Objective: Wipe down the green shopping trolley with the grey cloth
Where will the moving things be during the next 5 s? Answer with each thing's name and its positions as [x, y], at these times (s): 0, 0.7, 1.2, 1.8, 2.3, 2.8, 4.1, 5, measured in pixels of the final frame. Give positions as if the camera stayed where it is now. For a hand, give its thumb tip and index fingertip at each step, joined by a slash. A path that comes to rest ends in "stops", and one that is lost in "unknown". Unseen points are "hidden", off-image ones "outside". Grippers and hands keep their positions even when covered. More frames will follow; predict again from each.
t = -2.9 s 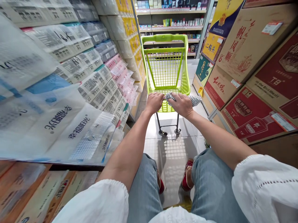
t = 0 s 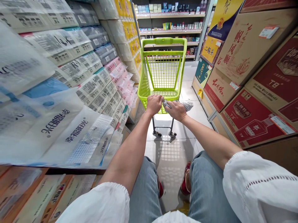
grey striped cloth: [177, 106] [176, 102] [175, 111] [180, 98] [174, 101] [167, 101] [169, 96] [164, 99]
left hand: [164, 97]/[163, 101] [161, 98]/[161, 101] [161, 97]/[161, 101] [166, 96]/[167, 98] [163, 99]/[163, 104] [157, 100]/[158, 105] [156, 101]/[152, 107] [150, 99]/[149, 105]
right hand: [168, 109]/[166, 108] [166, 105]/[165, 104] [166, 115]/[166, 115] [173, 100]/[170, 94] [167, 102]/[166, 97] [161, 104]/[158, 98] [166, 95]/[162, 92] [160, 102]/[156, 92]

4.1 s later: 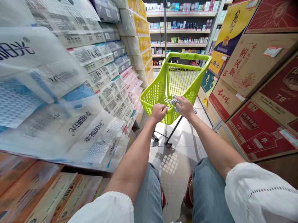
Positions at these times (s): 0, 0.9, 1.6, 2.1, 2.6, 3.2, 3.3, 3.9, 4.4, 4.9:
green shopping trolley: [172, 92] [176, 93] [182, 95] [185, 95] [187, 95] [189, 97] stops
grey striped cloth: [180, 104] [175, 107] [188, 101] [177, 106] [174, 106] [173, 106] [171, 107] [176, 117] [171, 115] [171, 109]
left hand: [167, 107]/[163, 113] [161, 106]/[160, 111] [163, 104]/[163, 111] [164, 104]/[162, 110] [163, 103]/[162, 109] [162, 104]/[161, 108] [162, 103]/[161, 108] stops
right hand: [177, 103]/[173, 100] [172, 109]/[168, 100] [182, 101]/[182, 94] [171, 106]/[170, 99] [167, 107]/[167, 101] [167, 110]/[166, 103] [166, 112]/[165, 105] [167, 119]/[164, 117] [164, 116]/[162, 111] [164, 110]/[163, 103]

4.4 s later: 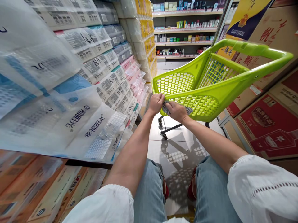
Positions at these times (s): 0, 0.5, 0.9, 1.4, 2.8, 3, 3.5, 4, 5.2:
green shopping trolley: [198, 90] [196, 90] [196, 90] [194, 89] [194, 89] [193, 88] [192, 89] [190, 90] [192, 92]
grey striped cloth: [175, 109] [175, 102] [179, 116] [179, 99] [180, 112] [179, 102] [176, 112] [176, 98] [178, 117]
right hand: [167, 111]/[166, 105] [168, 104]/[167, 96] [169, 116]/[166, 114] [172, 102]/[171, 93] [171, 114]/[167, 112] [173, 103]/[170, 98] [168, 113]/[164, 111] [169, 100]/[168, 91] [169, 118]/[165, 116]

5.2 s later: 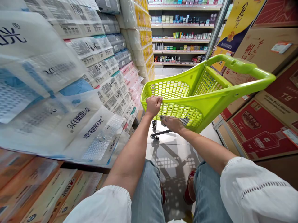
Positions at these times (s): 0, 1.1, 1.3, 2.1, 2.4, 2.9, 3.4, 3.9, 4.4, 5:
green shopping trolley: [188, 97] [185, 97] [185, 96] [179, 96] stops
grey striped cloth: [175, 120] [177, 109] [179, 107] [169, 107] [170, 111] [173, 106] [175, 116] [174, 103] [177, 118] [181, 104]
left hand: [162, 98]/[162, 104] [167, 111]/[166, 112] [169, 109]/[167, 108] [160, 107]/[160, 111] [159, 107]/[160, 109] [161, 106]/[160, 108] [161, 106]/[160, 108] [161, 106]/[161, 108] [163, 106]/[162, 108] [168, 107]/[167, 108]
right hand: [166, 121]/[163, 119] [172, 111]/[171, 103] [175, 109]/[173, 101] [164, 109]/[161, 105] [165, 112]/[162, 108] [168, 105]/[166, 98] [165, 117]/[163, 115] [170, 103]/[167, 96] [167, 118]/[164, 117] [176, 106]/[174, 99]

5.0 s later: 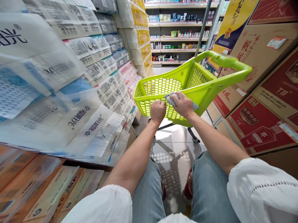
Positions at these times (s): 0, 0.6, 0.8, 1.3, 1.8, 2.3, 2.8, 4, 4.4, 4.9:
grey striped cloth: [178, 102] [179, 108] [183, 116] [182, 101] [185, 110] [182, 106] [185, 100] [189, 112] [188, 101] [190, 110]
left hand: [166, 105]/[165, 106] [168, 106]/[169, 107] [170, 103]/[169, 104] [171, 103]/[170, 106] [171, 101]/[170, 105] [171, 101]/[170, 105] [170, 101]/[168, 104] [177, 104]/[176, 104] stops
right hand: [174, 103]/[171, 96] [174, 110]/[171, 108] [174, 116]/[171, 115] [177, 101]/[175, 96] [175, 110]/[173, 110] [176, 108]/[174, 106] [182, 100]/[179, 94] [181, 112]/[178, 110] [184, 101]/[181, 96] [182, 110]/[178, 108]

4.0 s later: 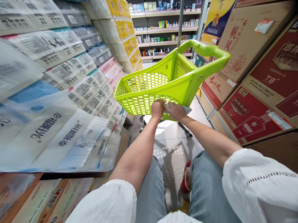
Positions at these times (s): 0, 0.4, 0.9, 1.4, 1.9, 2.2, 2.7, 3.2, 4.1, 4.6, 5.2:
green shopping trolley: [160, 87] [160, 89] [159, 87] [156, 88] [156, 87] [156, 87] [155, 87] [154, 86] [157, 90] stops
grey striped cloth: [177, 109] [175, 98] [179, 107] [175, 95] [179, 95] [178, 96] [182, 93] [180, 96] [181, 85] [175, 87] [175, 86]
left hand: [165, 101]/[164, 101] [164, 102]/[164, 103] [164, 101]/[164, 102] [159, 93]/[159, 95] [156, 84]/[156, 89] [157, 83]/[158, 88] [156, 83]/[157, 89] [155, 83]/[156, 89] [156, 85]/[157, 91] [156, 85]/[157, 91] [165, 81]/[168, 85]
right hand: [169, 110]/[166, 108] [170, 98]/[167, 93] [169, 107]/[166, 106] [171, 94]/[168, 88] [170, 93]/[168, 91] [172, 92]/[170, 88] [178, 91]/[176, 86] [173, 94]/[170, 91] [173, 82]/[174, 72] [168, 84]/[168, 76] [167, 83]/[168, 75]

